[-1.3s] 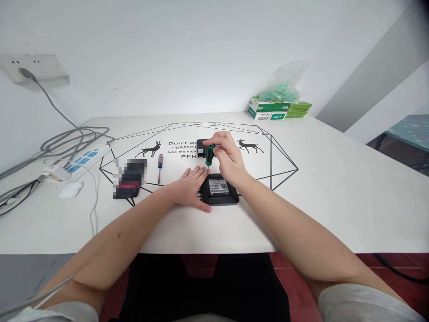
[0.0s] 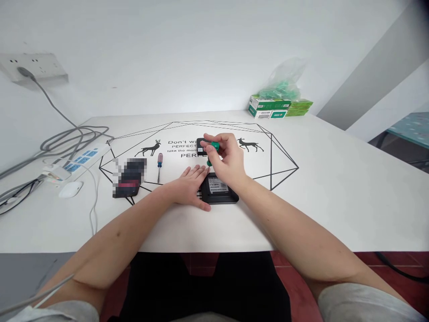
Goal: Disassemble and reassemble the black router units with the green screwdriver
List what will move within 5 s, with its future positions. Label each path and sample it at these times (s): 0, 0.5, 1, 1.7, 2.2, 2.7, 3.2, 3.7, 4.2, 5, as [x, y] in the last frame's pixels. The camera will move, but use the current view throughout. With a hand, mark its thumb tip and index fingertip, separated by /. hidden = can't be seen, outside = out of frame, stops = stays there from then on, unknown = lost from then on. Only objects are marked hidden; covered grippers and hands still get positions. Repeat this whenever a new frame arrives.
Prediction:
tiny screw: hidden hidden hidden hidden hidden hidden hidden hidden [201, 169] [188, 171]
right hand: [207, 147]/[210, 141] [212, 145]/[208, 142] [212, 150]/[203, 139] [204, 151]/[206, 140] [204, 151]/[206, 138] [206, 152]/[205, 139] [204, 152]/[203, 137] [207, 149]/[208, 135] [211, 145]/[218, 130] [208, 148]/[212, 134]

